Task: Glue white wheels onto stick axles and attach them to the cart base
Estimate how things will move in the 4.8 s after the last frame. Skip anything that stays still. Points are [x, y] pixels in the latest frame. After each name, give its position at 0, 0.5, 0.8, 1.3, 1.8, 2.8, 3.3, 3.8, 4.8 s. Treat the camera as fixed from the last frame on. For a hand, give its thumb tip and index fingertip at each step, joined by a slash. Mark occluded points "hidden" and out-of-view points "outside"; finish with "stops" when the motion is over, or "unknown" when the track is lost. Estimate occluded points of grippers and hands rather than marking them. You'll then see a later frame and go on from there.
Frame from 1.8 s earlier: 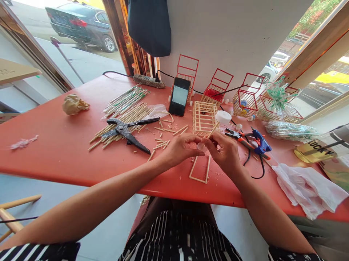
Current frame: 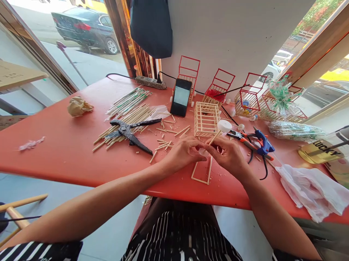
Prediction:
wooden stick axle with two white wheels: [214, 138] [212, 145] [211, 146] [213, 148] [212, 150] hidden hidden [211, 155] [211, 156]
left hand: [204, 156]/[206, 151] [206, 161]/[202, 160] [205, 162]/[204, 158] [203, 162]/[201, 160] [203, 157]/[204, 151] [190, 97]/[181, 75] [190, 97]/[183, 75] [179, 91]/[172, 65] [190, 100]/[184, 71]
right hand: [203, 146]/[206, 151] [204, 154]/[204, 157] stops

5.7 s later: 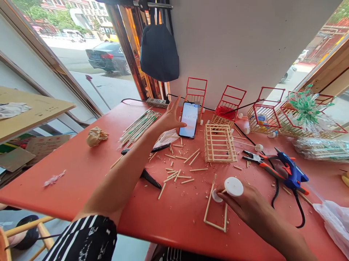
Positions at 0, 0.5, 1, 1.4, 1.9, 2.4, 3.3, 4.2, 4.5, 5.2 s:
wooden stick axle with two white wheels: [225, 191] [226, 191] [226, 191] [226, 191] [226, 191] [224, 189] [226, 184] stops
left hand: [186, 126]/[182, 97] [182, 136]/[183, 104] [183, 130]/[178, 103] [179, 124]/[175, 103] [179, 121]/[174, 102] [189, 136]/[193, 130] [221, 224]/[228, 175] [221, 218]/[226, 178] [218, 203]/[218, 191] [218, 201]/[220, 194]

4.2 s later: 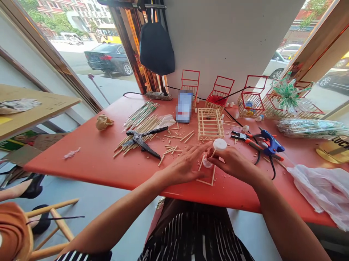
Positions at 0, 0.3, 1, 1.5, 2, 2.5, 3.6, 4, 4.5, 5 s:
wooden stick axle with two white wheels: [214, 153] [214, 153] [216, 152] [222, 147] [220, 148] [219, 148] [218, 146] stops
left hand: [209, 176]/[213, 146] [208, 168]/[208, 160] [208, 167]/[210, 162] [210, 168]/[213, 152] [209, 165]/[211, 156] stops

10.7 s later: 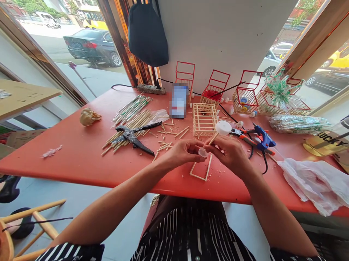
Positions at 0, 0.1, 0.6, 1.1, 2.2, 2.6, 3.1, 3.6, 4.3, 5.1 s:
wooden stick axle with two white wheels: [213, 138] [213, 139] [212, 140] [212, 140] [211, 139] [218, 135] [213, 136] [211, 137] [213, 135] [223, 129]
left hand: [207, 162]/[207, 150] [207, 162]/[207, 150] [206, 162]/[207, 151] [206, 162]/[208, 151] [205, 163]/[208, 153] [205, 162]/[209, 146] [208, 161]/[210, 148] [208, 161]/[208, 151] [205, 161]/[207, 144] [184, 120]/[179, 135]
right hand: [205, 146]/[206, 150] [205, 146]/[206, 150] [204, 147]/[204, 150] [203, 147]/[203, 149] [202, 148]/[206, 152] [207, 142]/[212, 150] [205, 143]/[212, 151] [204, 144]/[212, 152] [205, 143]/[212, 150] [213, 137]/[218, 146]

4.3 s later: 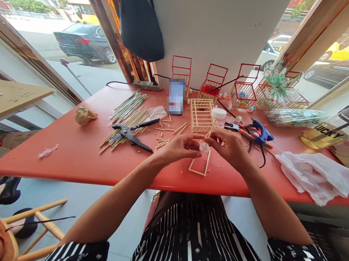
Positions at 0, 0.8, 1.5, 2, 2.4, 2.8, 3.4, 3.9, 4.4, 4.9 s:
wooden stick axle with two white wheels: [212, 130] [221, 124] [228, 120] [229, 120] [219, 124] [216, 126] [214, 127] [215, 127] [212, 129] [216, 126]
left hand: [203, 156]/[206, 139] [182, 116]/[177, 131] [184, 124]/[185, 124] [202, 133]/[201, 126] [214, 149]/[214, 136] [212, 149]/[210, 139] [211, 150]/[208, 140] [208, 151]/[207, 135] [210, 150]/[209, 141] [209, 152]/[210, 138]
right hand: [203, 138]/[211, 145] [211, 132]/[216, 141] [218, 126]/[222, 138] [219, 125]/[222, 135] [212, 130]/[217, 139] [208, 132]/[215, 141] [207, 133]/[215, 143] [206, 134]/[213, 142] stops

